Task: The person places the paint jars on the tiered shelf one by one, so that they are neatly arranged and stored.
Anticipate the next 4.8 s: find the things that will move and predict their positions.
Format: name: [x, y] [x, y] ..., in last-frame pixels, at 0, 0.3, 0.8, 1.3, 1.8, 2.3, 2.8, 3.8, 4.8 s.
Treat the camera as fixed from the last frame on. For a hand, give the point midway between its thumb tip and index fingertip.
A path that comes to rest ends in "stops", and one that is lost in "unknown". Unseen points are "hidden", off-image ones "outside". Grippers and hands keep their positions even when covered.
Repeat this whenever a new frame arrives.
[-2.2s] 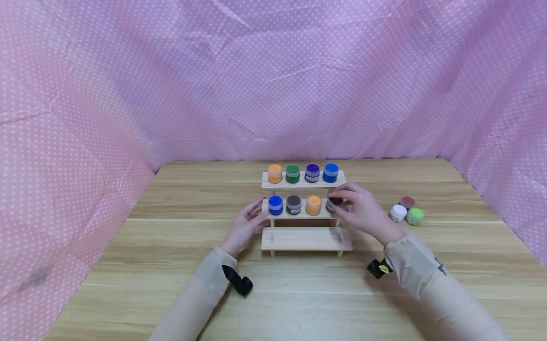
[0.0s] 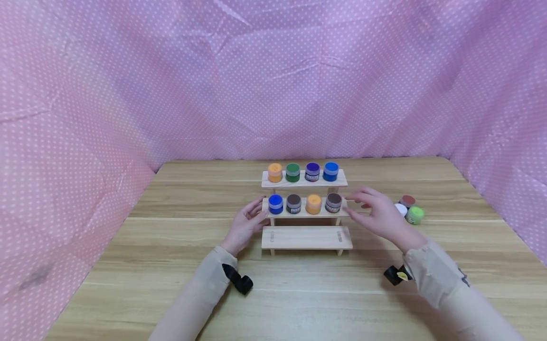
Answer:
right hand: [345, 206] [352, 209] [370, 214] [392, 214] [407, 213] [414, 214] stops

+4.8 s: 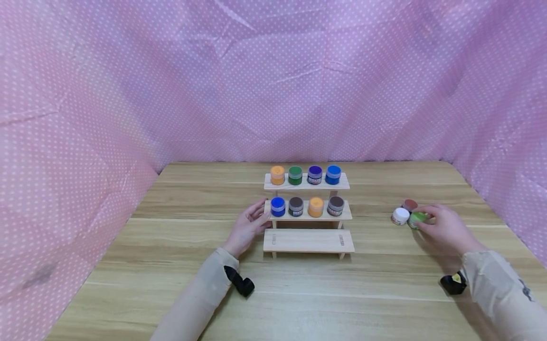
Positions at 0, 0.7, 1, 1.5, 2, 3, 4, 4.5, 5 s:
light green paint jar: [418, 220] [418, 220] [417, 221] [419, 221] [412, 220] [375, 208] [314, 209] [292, 226] [285, 237]
right hand: [416, 220] [417, 221] [416, 221] [420, 221] [412, 222] [376, 211] [309, 214] [286, 231] [278, 240]

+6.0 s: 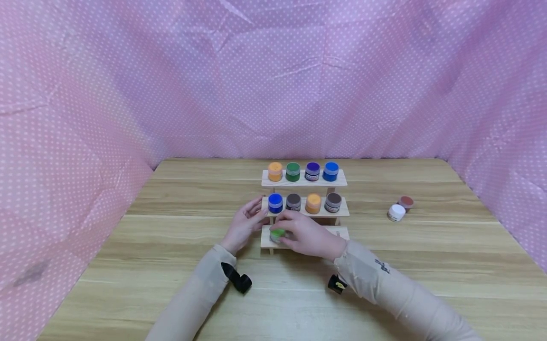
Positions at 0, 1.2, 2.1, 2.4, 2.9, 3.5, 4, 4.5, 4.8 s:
right hand: [272, 238] [295, 236] [331, 231] [341, 229] [357, 222] [369, 216] [378, 212] [387, 210] [390, 210]

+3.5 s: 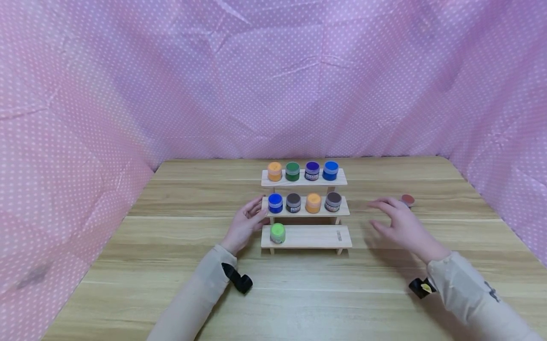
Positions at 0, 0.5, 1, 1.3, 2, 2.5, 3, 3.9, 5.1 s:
white paint jar: [397, 212] [397, 212] [398, 210] [398, 211] [397, 214] [395, 216] [393, 217] [393, 213] [382, 205]
right hand: [370, 215] [379, 211] [388, 208] [391, 209] [392, 212] [391, 214] [390, 215] [388, 213] [379, 206]

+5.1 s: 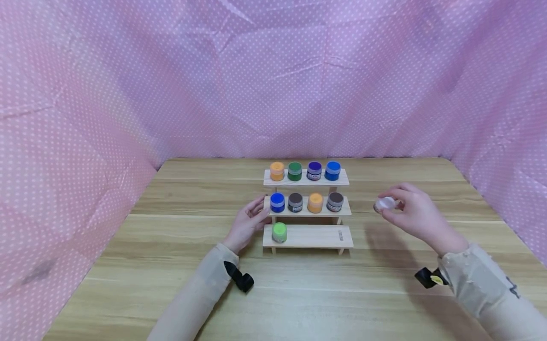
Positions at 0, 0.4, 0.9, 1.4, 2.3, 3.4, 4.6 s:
white paint jar: [385, 205] [374, 202] [353, 204] [327, 217] [305, 231] [299, 234] [298, 233]
right hand: [381, 207] [370, 205] [349, 208] [322, 221] [298, 236] [291, 238] [311, 237]

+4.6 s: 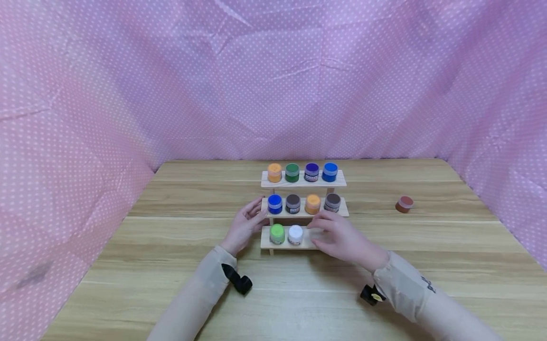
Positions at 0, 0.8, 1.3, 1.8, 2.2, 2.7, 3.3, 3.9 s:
right hand: [308, 238] [328, 238] [344, 238] [368, 228] [378, 225] [390, 213] [396, 200] [398, 201]

